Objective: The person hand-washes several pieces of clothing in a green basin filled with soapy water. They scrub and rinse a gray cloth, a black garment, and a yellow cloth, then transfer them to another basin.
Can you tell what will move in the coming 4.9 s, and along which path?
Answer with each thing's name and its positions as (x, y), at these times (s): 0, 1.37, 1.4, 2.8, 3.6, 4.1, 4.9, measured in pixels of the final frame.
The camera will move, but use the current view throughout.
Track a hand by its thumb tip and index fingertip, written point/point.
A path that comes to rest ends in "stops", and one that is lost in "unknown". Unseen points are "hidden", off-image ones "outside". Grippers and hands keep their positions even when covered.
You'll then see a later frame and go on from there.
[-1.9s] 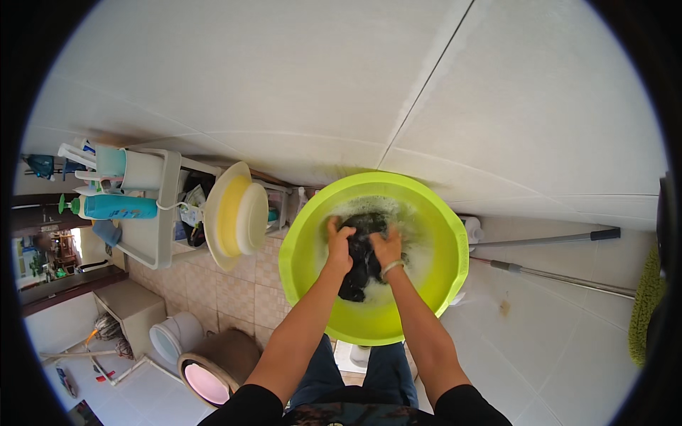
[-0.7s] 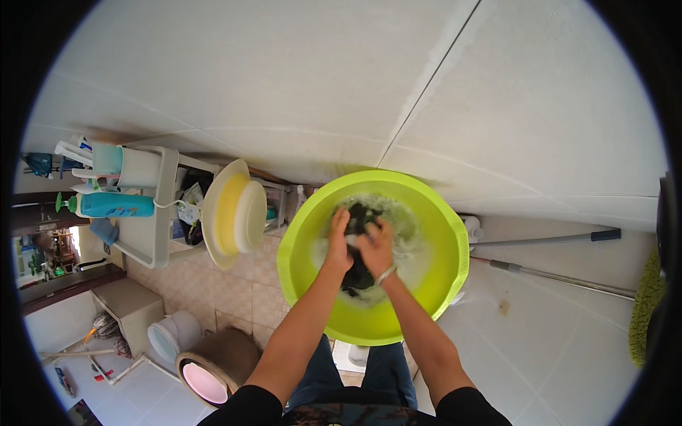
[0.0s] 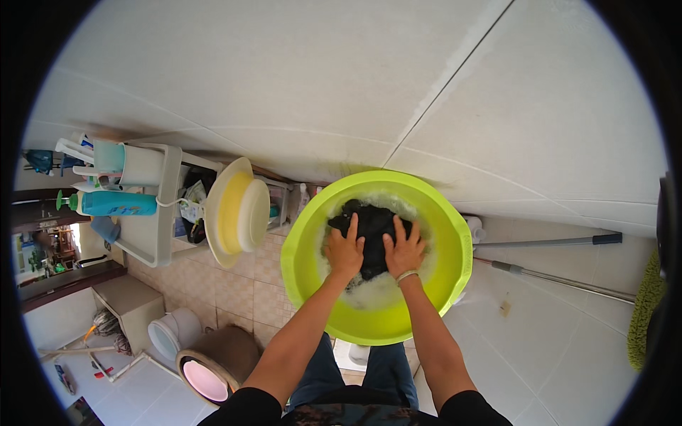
black garment: (373, 234) (366, 252) (368, 253) (369, 243) (367, 242) (351, 244) (362, 274)
left hand: (363, 242)/(353, 221) (358, 238)/(354, 232) (357, 234)/(352, 230) (360, 211)/(360, 204) (356, 240)/(348, 221) (336, 237)/(354, 230) (342, 279)/(338, 251)
right hand: (388, 236)/(398, 219) (381, 231)/(386, 213) (381, 227)/(386, 208) (369, 232)/(370, 223) (378, 238)/(386, 225) (326, 259)/(341, 265) (369, 304)/(373, 287)

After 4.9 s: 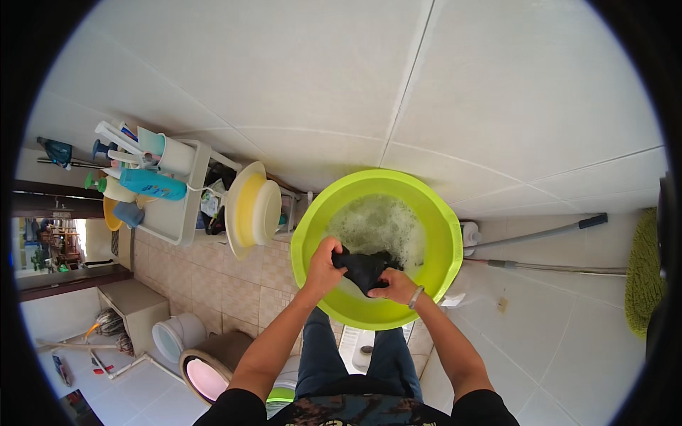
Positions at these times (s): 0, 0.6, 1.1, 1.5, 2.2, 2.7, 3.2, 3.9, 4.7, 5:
black garment: (364, 267) (368, 261) (395, 297) (370, 248) (368, 249) (360, 255) (375, 231) (358, 247) (373, 245) (362, 246)
left hand: (347, 270)/(343, 244) (357, 271)/(342, 250) (403, 319)/(399, 288) (361, 229)/(351, 210) (356, 253)/(360, 232) (355, 229)/(365, 229) (361, 237)/(349, 217) (358, 234)/(370, 227) (364, 232)/(355, 220) (364, 222)/(372, 211)
right hand: (372, 296)/(376, 282) (389, 263)/(395, 253) (436, 282)/(404, 259) (393, 239)/(370, 252) (385, 254)/(385, 232) (335, 281)/(336, 273) (393, 229)/(408, 213) (336, 273)/(339, 266) (386, 239)/(381, 226) (339, 276)/(337, 271)

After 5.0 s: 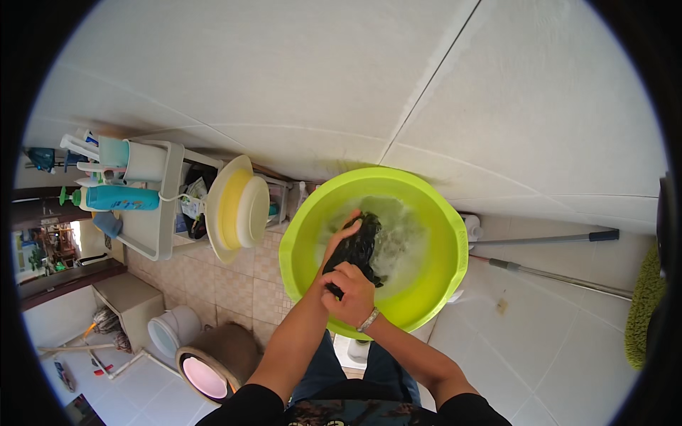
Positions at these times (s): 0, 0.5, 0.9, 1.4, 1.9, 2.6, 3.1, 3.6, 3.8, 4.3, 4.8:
black garment: (355, 250) (367, 232) (369, 236) (340, 248) (367, 260) (374, 243) (351, 259) (373, 249) (364, 249) (349, 246) (368, 250)
left hand: (357, 222)/(367, 209) (351, 225)/(337, 207) (364, 218)/(358, 210) (341, 230)/(354, 230) (359, 252)/(370, 254) (367, 255)/(360, 233) (342, 224)/(364, 227) (356, 226)/(345, 219) (349, 246)/(346, 221) (335, 215)/(354, 211) (356, 224)/(350, 227)
right hand: (330, 286)/(327, 281) (389, 222)/(397, 211) (384, 227)/(381, 220) (331, 264)/(337, 264) (387, 233)/(374, 252) (393, 251)/(386, 228) (344, 294)/(335, 280) (390, 220)/(394, 218) (377, 247)/(378, 224) (343, 284)/(331, 275) (383, 222)/(386, 225)

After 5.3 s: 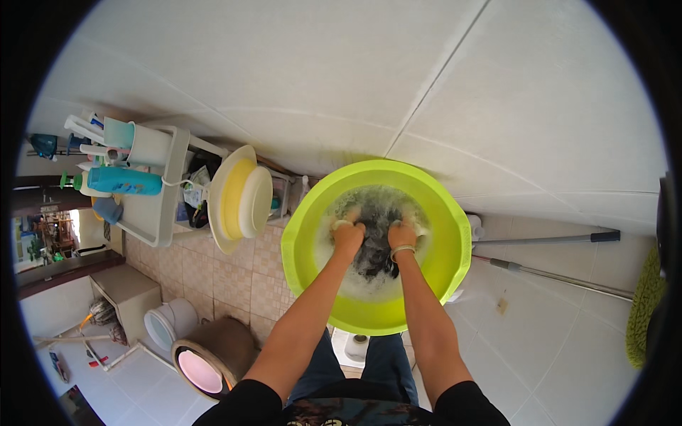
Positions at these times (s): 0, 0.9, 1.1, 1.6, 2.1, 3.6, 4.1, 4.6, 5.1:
black garment: (375, 245) (369, 230) (373, 241) (352, 255) (368, 233) (369, 225) (377, 239) (372, 255) (370, 250)
left hand: (363, 224)/(352, 209) (348, 232)/(332, 209) (352, 250)/(346, 224) (354, 222)/(368, 216) (348, 221)/(323, 206) (374, 250)/(362, 230) (335, 217)/(371, 204) (386, 217)/(386, 208) (395, 223)/(380, 192)
right hand: (389, 230)/(389, 221) (390, 234)/(407, 213) (389, 249)/(396, 228) (339, 296)/(342, 283) (391, 219)/(404, 215) (375, 225)/(346, 230) (407, 239)/(351, 232) (390, 242)/(354, 251) (354, 248)/(358, 218)

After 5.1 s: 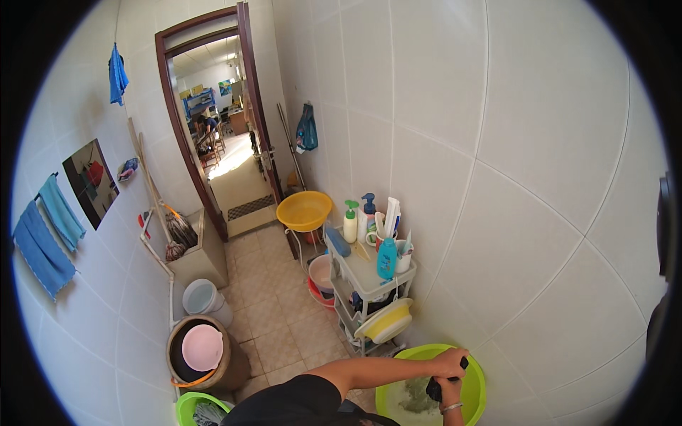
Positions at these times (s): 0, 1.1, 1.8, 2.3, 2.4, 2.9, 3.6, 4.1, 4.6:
black garment: (439, 383) (466, 366) (438, 381) (439, 382) (438, 383) (430, 386) (440, 394) (362, 363) (237, 403)
left hand: (462, 375)/(464, 360) (464, 348)/(466, 349) (466, 379)/(460, 377) (453, 386)/(449, 382) (452, 387)/(448, 383) (447, 384)/(442, 381) (422, 403)/(425, 388) (327, 365)/(330, 348) (227, 401)/(227, 402)
right hand: (436, 376)/(444, 368) (473, 362)/(486, 355) (435, 385)/(439, 382) (425, 391)/(426, 393) (424, 391)/(425, 394) (420, 394)/(424, 394) (467, 391)/(454, 380) (405, 373)/(396, 372) (397, 373)/(397, 374)

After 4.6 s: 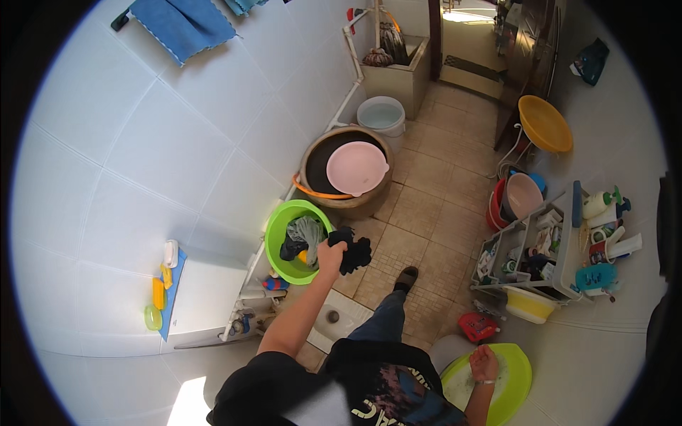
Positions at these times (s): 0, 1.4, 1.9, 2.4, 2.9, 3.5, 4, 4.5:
black garment: (350, 250) (317, 242) stops
left hand: (344, 246)/(343, 245) (453, 322)/(455, 320) (367, 265)/(362, 264) (334, 280)/(334, 282) (324, 296)/(325, 298) (334, 282)/(334, 283) (351, 296)/(348, 299) (371, 321)/(370, 324)
right hand: (487, 347)/(485, 346) (452, 402)/(450, 398) (464, 378)/(463, 375) (492, 265)/(491, 264) (457, 210)/(455, 210) (482, 188)/(480, 189) (487, 207)/(486, 209) (405, 184)/(406, 187)

